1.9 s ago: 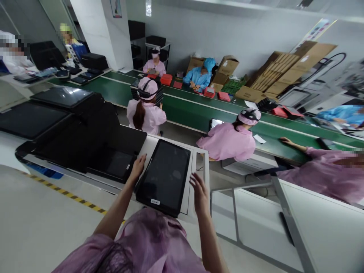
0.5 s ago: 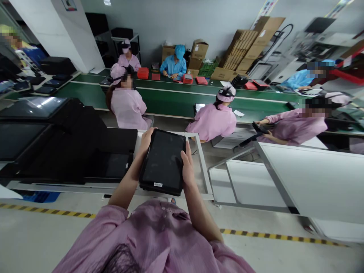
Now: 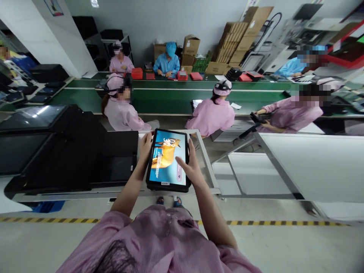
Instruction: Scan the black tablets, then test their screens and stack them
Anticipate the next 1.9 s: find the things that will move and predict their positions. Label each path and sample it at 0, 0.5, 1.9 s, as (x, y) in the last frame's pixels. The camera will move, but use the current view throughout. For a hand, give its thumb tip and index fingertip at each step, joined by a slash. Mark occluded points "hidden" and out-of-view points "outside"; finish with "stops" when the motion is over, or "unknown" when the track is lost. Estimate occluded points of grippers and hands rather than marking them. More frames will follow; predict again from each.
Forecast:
left hand: (151, 132)/(156, 133) (161, 188)/(149, 168) (143, 174)/(148, 159)
right hand: (177, 155)/(188, 137) (195, 145)/(192, 136) (175, 152)/(184, 137)

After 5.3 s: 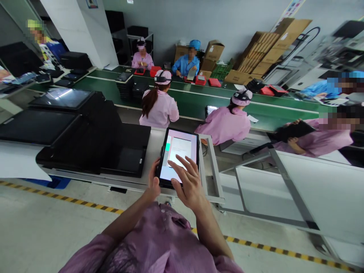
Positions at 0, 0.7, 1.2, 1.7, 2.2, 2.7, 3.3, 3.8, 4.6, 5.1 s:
right hand: (172, 178)/(168, 161) (188, 171)/(185, 159) (208, 164)/(201, 157) (197, 156)/(190, 150) (195, 158)/(189, 152) (171, 164)/(168, 156) (193, 155)/(188, 151) (196, 156)/(192, 150) (196, 149)/(191, 143) (203, 147)/(203, 139)

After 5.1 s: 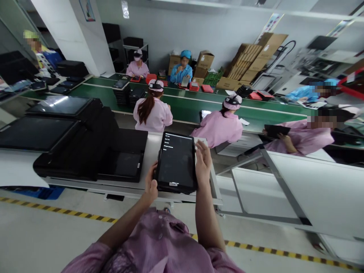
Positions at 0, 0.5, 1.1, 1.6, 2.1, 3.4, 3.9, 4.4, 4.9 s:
black tablet: (177, 162) (177, 161) (176, 161) (176, 161) (176, 162) (177, 160) (192, 166) (207, 156) (195, 152)
left hand: (154, 180)/(159, 166) (153, 180)/(159, 167) (153, 180)/(159, 166) (153, 180)/(159, 165) (153, 179)/(159, 165) (156, 151)/(162, 150) (177, 153)/(180, 154) (171, 151)/(167, 144) (166, 157)/(161, 153)
right hand: (198, 149)/(198, 140) (195, 152)/(197, 142) (193, 148)/(195, 139) (193, 147)/(189, 142) (193, 148)/(190, 141) unknown

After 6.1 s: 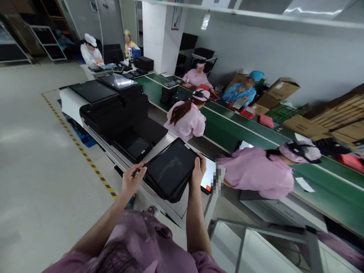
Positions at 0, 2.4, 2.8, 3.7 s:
stack of black tablets: (171, 168) (182, 170) (183, 171) (185, 172)
left hand: (145, 168)/(144, 165) (151, 180)/(153, 174) (149, 186)/(152, 172) (146, 197)/(155, 181)
right hand: (198, 157)/(196, 154) (185, 189)/(183, 183) (184, 197)/(183, 188) (189, 203)/(188, 193)

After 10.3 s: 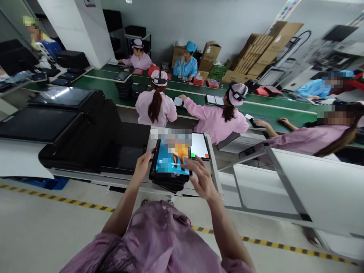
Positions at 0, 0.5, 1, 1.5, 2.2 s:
left hand: (150, 151)/(156, 150) (155, 167)/(156, 159) (153, 168)/(155, 159) (151, 171)/(153, 160) (163, 176)/(155, 156)
right hand: (192, 175)/(187, 160) (187, 176)/(183, 165) (182, 175)/(170, 172) (179, 171)/(171, 167) (193, 128)/(182, 131)

